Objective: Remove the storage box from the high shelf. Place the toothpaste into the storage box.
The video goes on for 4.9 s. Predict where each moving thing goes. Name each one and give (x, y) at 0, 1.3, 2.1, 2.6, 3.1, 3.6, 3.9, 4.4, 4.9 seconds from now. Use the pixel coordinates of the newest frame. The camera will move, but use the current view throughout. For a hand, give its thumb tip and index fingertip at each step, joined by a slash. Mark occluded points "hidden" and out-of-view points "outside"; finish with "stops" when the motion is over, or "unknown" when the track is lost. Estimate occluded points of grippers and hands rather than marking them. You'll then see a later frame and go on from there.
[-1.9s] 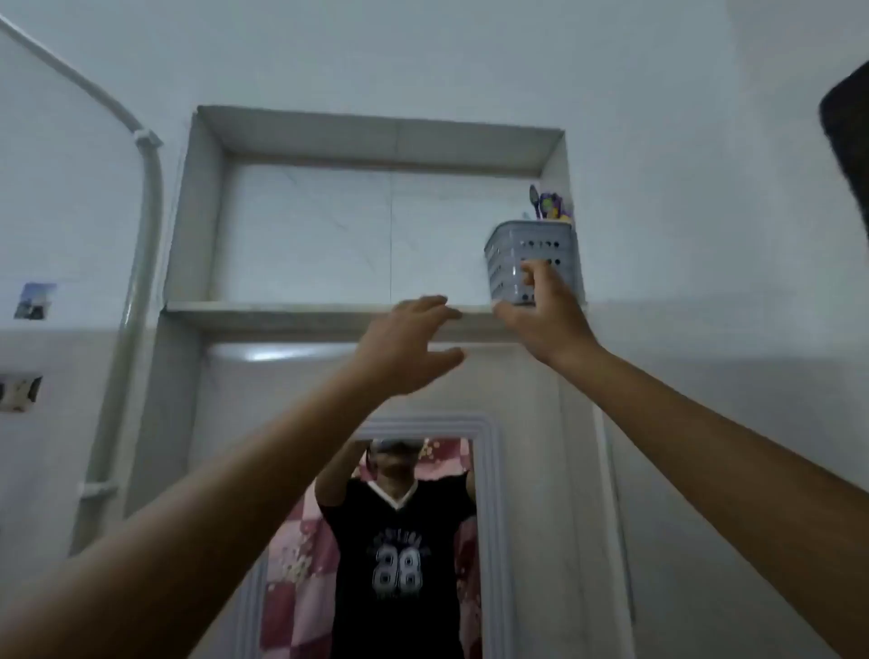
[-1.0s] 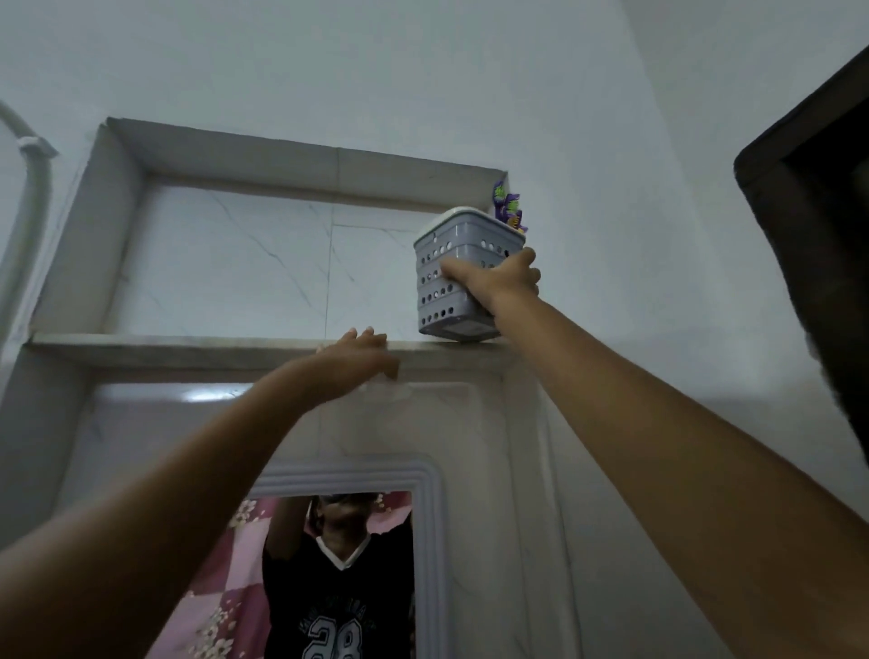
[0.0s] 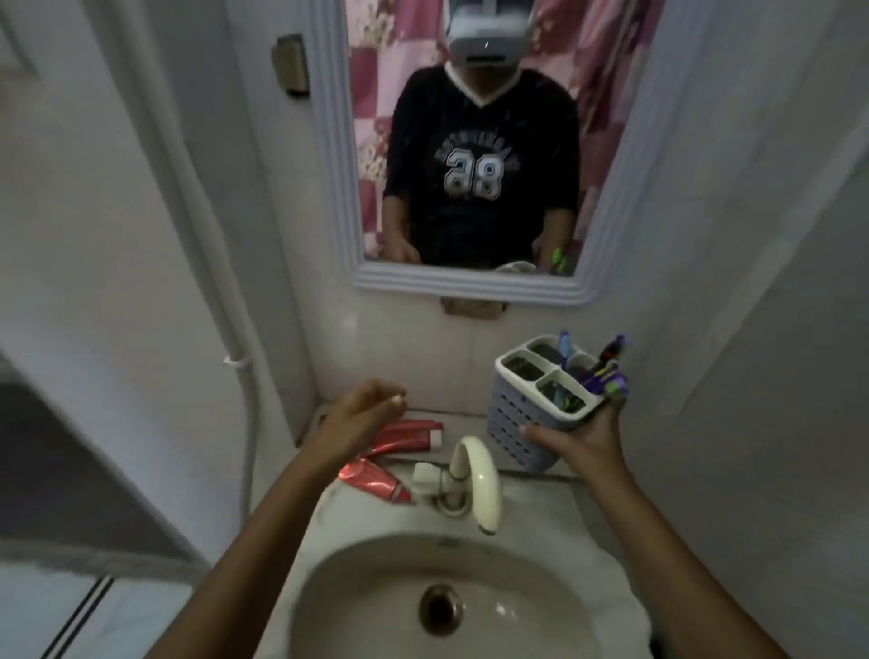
gray perforated storage box: (543, 404) (512, 424) stops
dark red toothpaste tube with white cap: (403, 438) (409, 421) (516, 373) stops
large bright red toothpaste tube: (373, 480) (373, 480) (373, 480) (373, 480) (375, 483) (368, 412) (453, 357) (492, 396) (492, 396)
slim red toothpaste tube: hidden (391, 390) (391, 390) (391, 390) (391, 390) (391, 390) (391, 390) (391, 390) (361, 419)
left hand: (397, 403)/(405, 398) (415, 427)/(420, 413) (521, 352)/(538, 341) (350, 417)/(351, 412) (363, 497)/(387, 469) (385, 437)/(401, 412) (466, 377)/(488, 361) (426, 379)/(455, 359) (362, 443)/(364, 441)
right hand: (516, 433)/(564, 389) (486, 459)/(530, 424) (487, 457)/(525, 425) (481, 465)/(526, 426) (487, 458)/(528, 431) (481, 465)/(524, 432) (480, 453)/(511, 429) (483, 456)/(528, 412) (485, 456)/(531, 429)

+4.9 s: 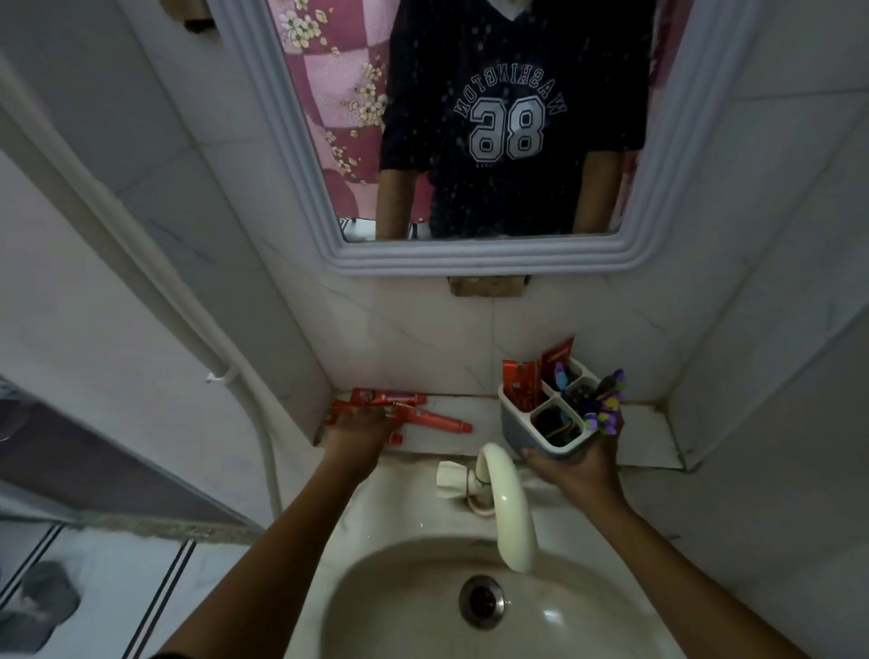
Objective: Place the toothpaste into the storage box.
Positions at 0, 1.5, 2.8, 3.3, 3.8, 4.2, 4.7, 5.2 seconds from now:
slim red toothpaste tube: (356, 410) (369, 419) (556, 347) (546, 361) (571, 378) hidden hidden hidden
slim red toothpaste tube: (433, 420) (433, 420) (433, 420) (433, 420) (433, 420) (433, 420) (437, 422) (467, 385)
left hand: (380, 441)/(385, 436) (337, 478)/(354, 432) (530, 338)/(546, 328) (516, 339)/(539, 335) (543, 348)/(570, 330) (495, 355)/(503, 341) (419, 431)/(442, 408) (465, 396)/(481, 373)

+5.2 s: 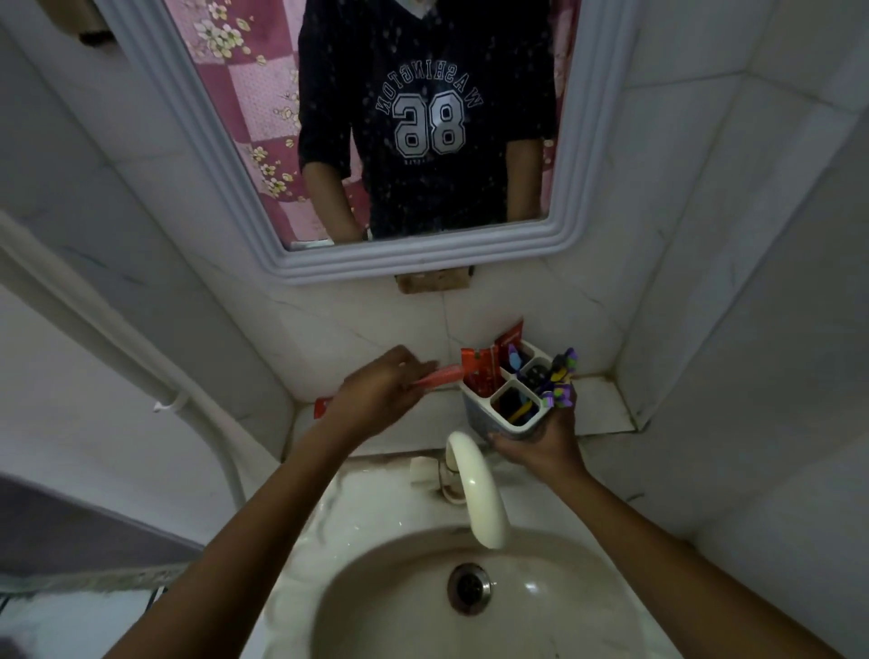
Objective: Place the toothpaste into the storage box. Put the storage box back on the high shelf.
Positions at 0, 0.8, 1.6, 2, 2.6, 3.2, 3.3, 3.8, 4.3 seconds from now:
gray perforated storage box: (509, 394) (509, 394) (510, 393) (512, 398) (549, 397) hidden hidden hidden hidden
slim red toothpaste tube: (324, 406) (360, 404) (454, 384) (505, 404) (557, 385) hidden hidden hidden hidden
left hand: (425, 389)/(439, 365) (358, 405)/(372, 388) (453, 397)/(462, 370) (499, 384)/(510, 370) (513, 361)/(520, 361) unknown
right hand: (488, 446)/(533, 389) (482, 438)/(537, 382) (478, 437)/(521, 391) (484, 442)/(523, 395) (514, 431)/(581, 360) unknown

